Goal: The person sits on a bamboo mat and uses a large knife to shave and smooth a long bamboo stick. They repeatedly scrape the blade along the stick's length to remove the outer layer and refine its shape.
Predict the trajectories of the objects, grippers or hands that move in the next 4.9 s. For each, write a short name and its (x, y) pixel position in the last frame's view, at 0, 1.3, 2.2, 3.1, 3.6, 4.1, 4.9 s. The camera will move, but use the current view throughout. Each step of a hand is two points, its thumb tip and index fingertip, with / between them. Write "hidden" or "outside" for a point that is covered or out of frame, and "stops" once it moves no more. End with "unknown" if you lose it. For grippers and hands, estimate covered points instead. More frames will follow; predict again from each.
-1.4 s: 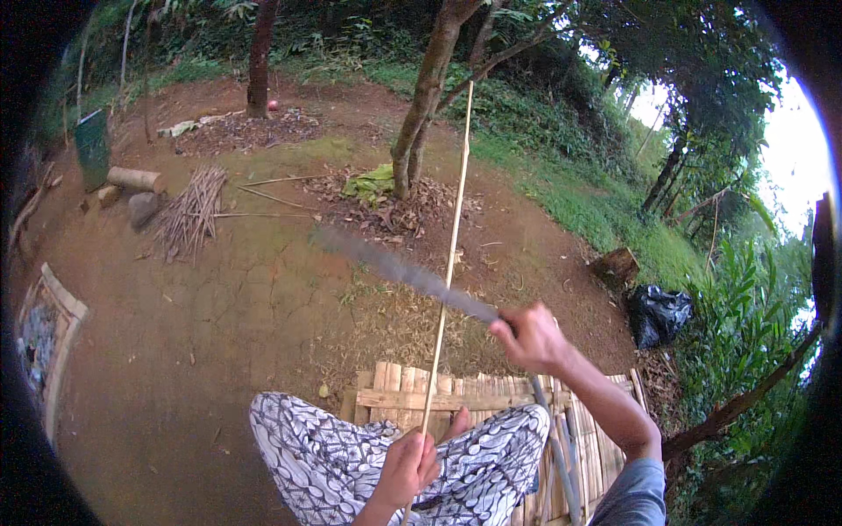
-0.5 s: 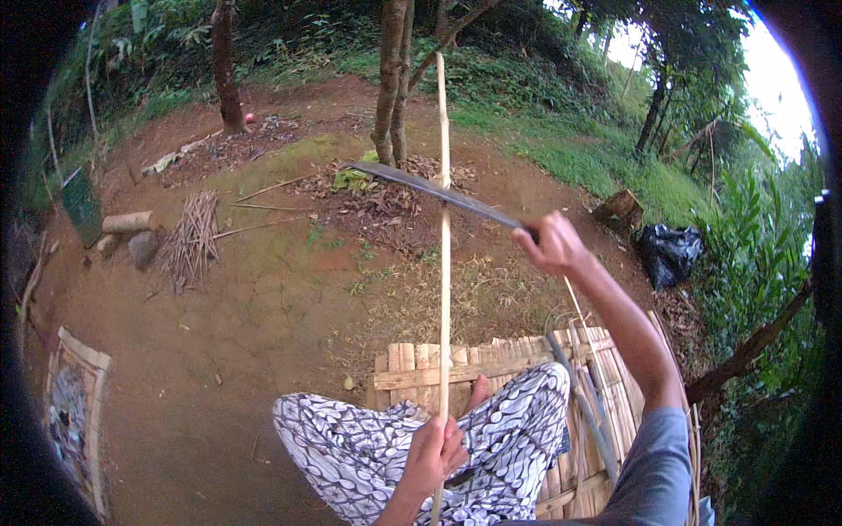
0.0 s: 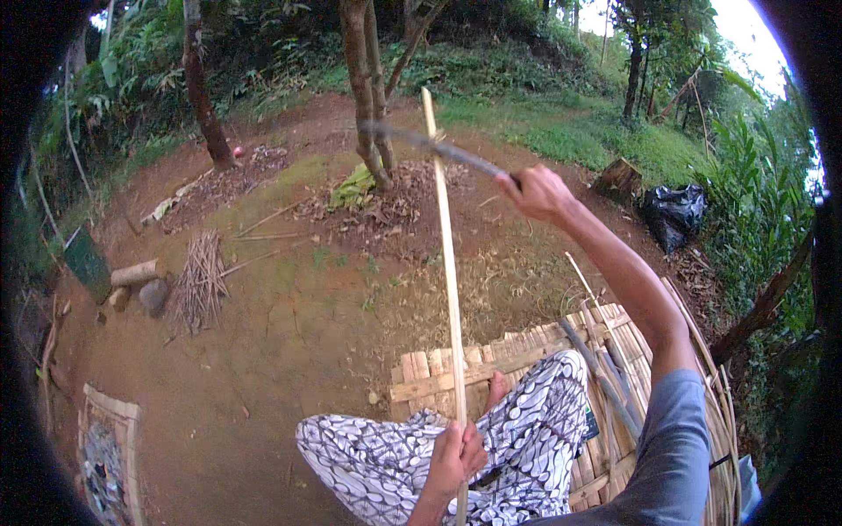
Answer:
large knife (machete): (454, 153) (430, 394) (454, 374) (443, 344) (408, 423) (640, 177) (624, 185)
long bamboo stick: (453, 309) (435, 317) (471, 299) (447, 296) (446, 322) (418, 324) (189, 269)
left hand: (449, 422)/(466, 445) (446, 414)/(452, 427) (474, 404)/(478, 413) (459, 406)/(459, 409) (461, 433)/(463, 440) (427, 417)/(435, 432) (166, 190)/(233, 244)
right hand: (497, 180)/(521, 199) (479, 367)/(489, 345) (498, 362)/(507, 343) (486, 357)/(501, 342) (477, 377)/(496, 359) (643, 214)/(632, 245) (644, 271)/(627, 299)

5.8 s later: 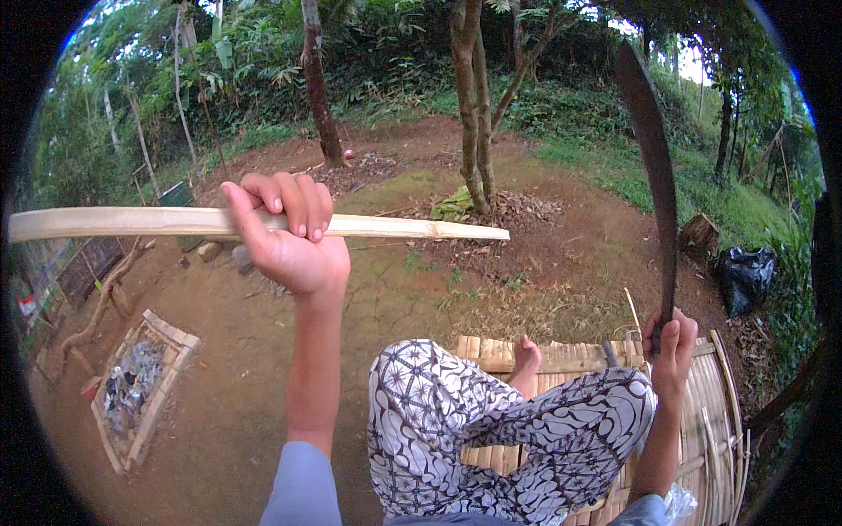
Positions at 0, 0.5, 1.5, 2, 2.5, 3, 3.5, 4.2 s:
large knife (machete): (662, 197) (658, 216) (580, 302) (542, 294) (616, 326) (626, 330) (497, 334) (422, 380)
long bamboo stick: (270, 222) (321, 271) (359, 337) (330, 343) (281, 372) (281, 391) (314, 376) (394, 338)
left hand: (223, 185)/(274, 208) (225, 254)/(284, 271) (309, 310)/(337, 330) (292, 326)/(321, 339) (199, 390)/(246, 376) (202, 435)/(244, 406) (248, 390)/(290, 380) (352, 337)/(392, 343)
right hand: (677, 318)/(653, 337) (666, 319)/(651, 334) (588, 360)/(572, 376) (552, 362)/(544, 386) (618, 373)/(581, 386) (607, 398)/(571, 407) (517, 395)/(506, 421) (464, 420)/(465, 439)

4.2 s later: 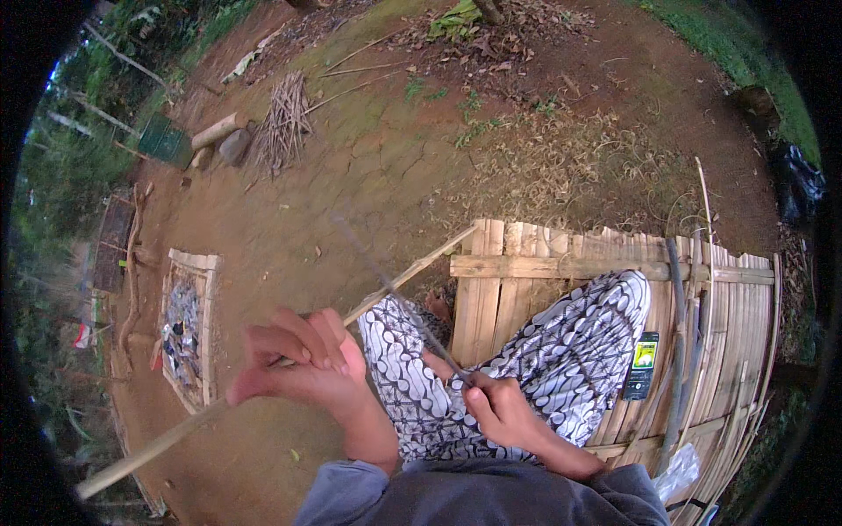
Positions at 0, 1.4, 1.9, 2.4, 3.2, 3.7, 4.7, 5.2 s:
large knife (machete): (410, 316) (421, 340) (455, 329) (438, 291) (459, 309) (471, 314) (443, 255) (450, 262)
long bamboo stick: (303, 348) (347, 408) (362, 424) (331, 361) (328, 358) (336, 403) (297, 262) (336, 259)
left hand: (221, 392)/(301, 359) (244, 444)/(326, 437) (252, 432)/(349, 432) (281, 319)/(368, 338) (248, 322)/(318, 344) (276, 364)/(342, 375) (226, 294)/(336, 277) (231, 290)/(355, 277)
right hand: (471, 386)/(476, 401) (485, 397)/(490, 401) (505, 415)/(499, 401) (487, 397)/(486, 401) (506, 377)/(508, 385) (512, 383)/(512, 385) (488, 358)/(489, 387) (492, 350)/(494, 362)

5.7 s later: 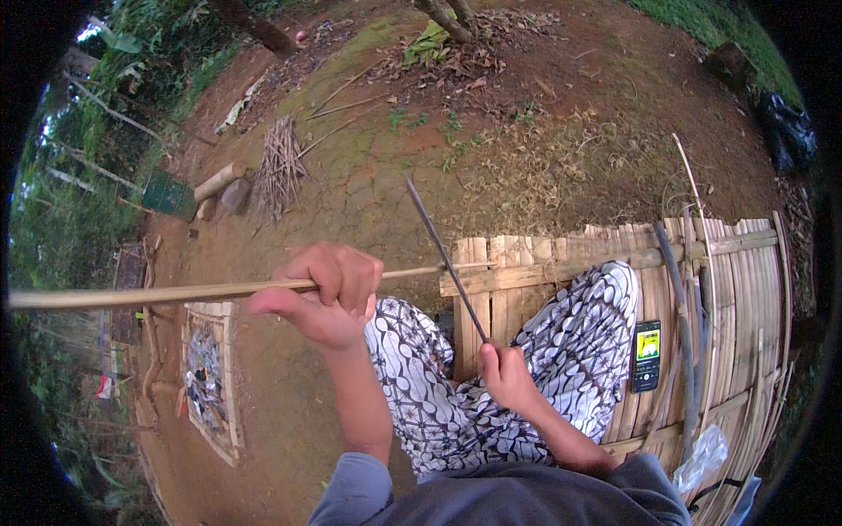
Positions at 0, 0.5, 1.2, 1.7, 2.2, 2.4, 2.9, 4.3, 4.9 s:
large knife (machete): (454, 274) (445, 281) (407, 282) (403, 277) (433, 273) (473, 272) (468, 284) (436, 268) (417, 268)
long bamboo stick: (296, 285) (284, 281) (292, 294) (292, 287) (299, 283) (297, 278) (302, 282) (321, 269) (293, 276)
left hand: (231, 302)/(322, 297) (225, 296)/(305, 295) (225, 315)/(308, 308) (222, 306)/(306, 299) (224, 301)/(309, 293) (223, 297)/(308, 289) (220, 300)/(307, 291) (235, 283)/(308, 275) (224, 282)/(293, 275)
right hand: (480, 350)/(482, 363) (472, 351)/(478, 364) (465, 362)/(471, 374) (464, 353)/(470, 367) (462, 350)/(462, 362) (477, 336)/(472, 354) (478, 340)/(475, 357) (459, 332)/(454, 354) (450, 339)/(450, 357)

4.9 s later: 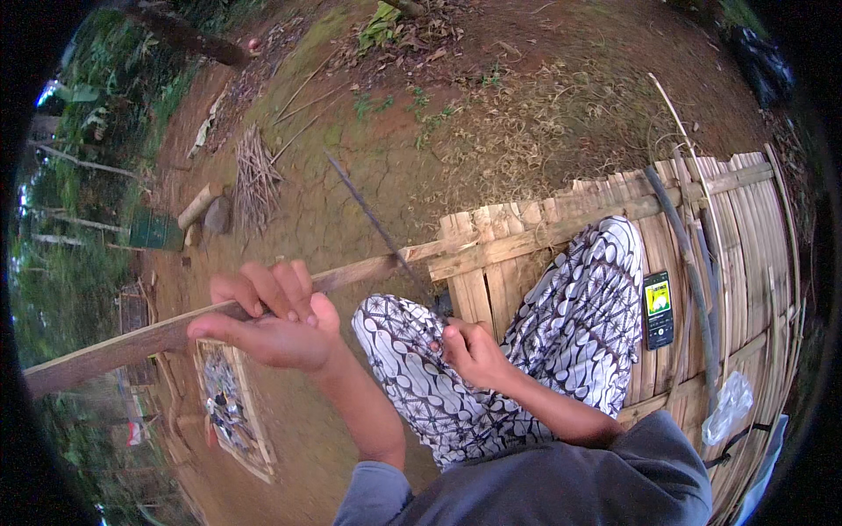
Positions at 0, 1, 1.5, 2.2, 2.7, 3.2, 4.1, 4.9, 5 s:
large knife (machete): (399, 258) (465, 254) (466, 250) (464, 251) (474, 258) (483, 259) (434, 257) (476, 264) (458, 259)
long bamboo stick: (250, 305) (253, 322) (246, 316) (251, 327) (245, 313) (248, 312) (264, 299) (273, 298) (273, 289)
left hand: (181, 329)/(251, 303) (188, 356)/(263, 330) (182, 351)/(251, 327) (190, 369)/(263, 337) (182, 346)/(249, 324) (183, 344)/(248, 325) (179, 332)/(248, 317) (186, 335)/(254, 316) (180, 319)/(251, 300)
right hand: (446, 328)/(451, 346) (481, 303)/(482, 338) (482, 299)/(477, 333) (476, 299)/(474, 332) (477, 299)/(470, 328) (481, 296)/(472, 324) (467, 307)/(463, 333) (473, 303)/(462, 338) (464, 310)/(455, 343)

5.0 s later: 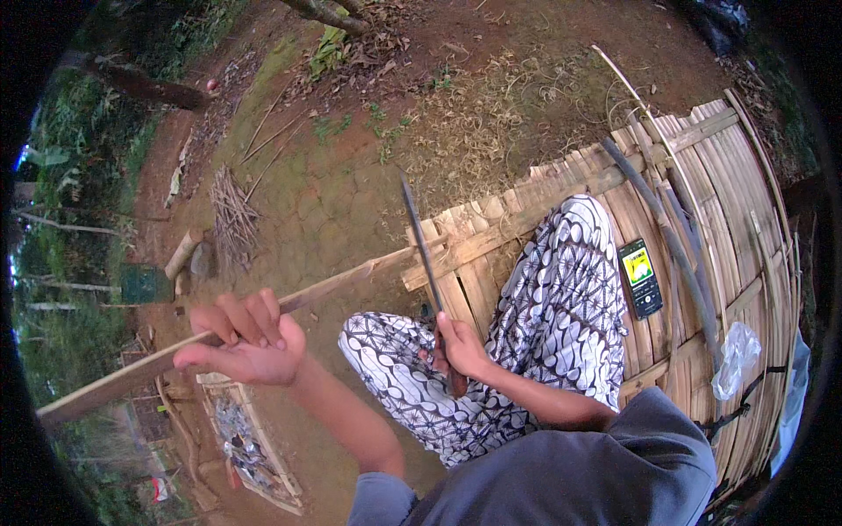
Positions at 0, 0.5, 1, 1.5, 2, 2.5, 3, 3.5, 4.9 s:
large knife (machete): (428, 266) (419, 271) (405, 283) (397, 270) (401, 270) (407, 270) (420, 263) (422, 265) (471, 272)
long bamboo stick: (243, 323) (245, 318) (248, 329) (249, 325) (220, 328) (222, 344) (217, 357) (218, 357) (234, 290)
left hand: (170, 361)/(227, 336) (165, 356)/(224, 331) (177, 381)/(245, 345) (167, 375)/(235, 347) (167, 365)/(231, 343) (180, 378)/(245, 354) (204, 394)/(272, 358) (211, 401)/(278, 362) (196, 321)/(293, 284)
right hand: (441, 314)/(440, 348) (447, 320)/(450, 353) (437, 341)/(443, 364) (434, 337)/(441, 367) (423, 333)/(430, 361) (439, 329)/(447, 357) (454, 318)/(458, 343) (457, 321)/(463, 345) (496, 280)/(494, 315)

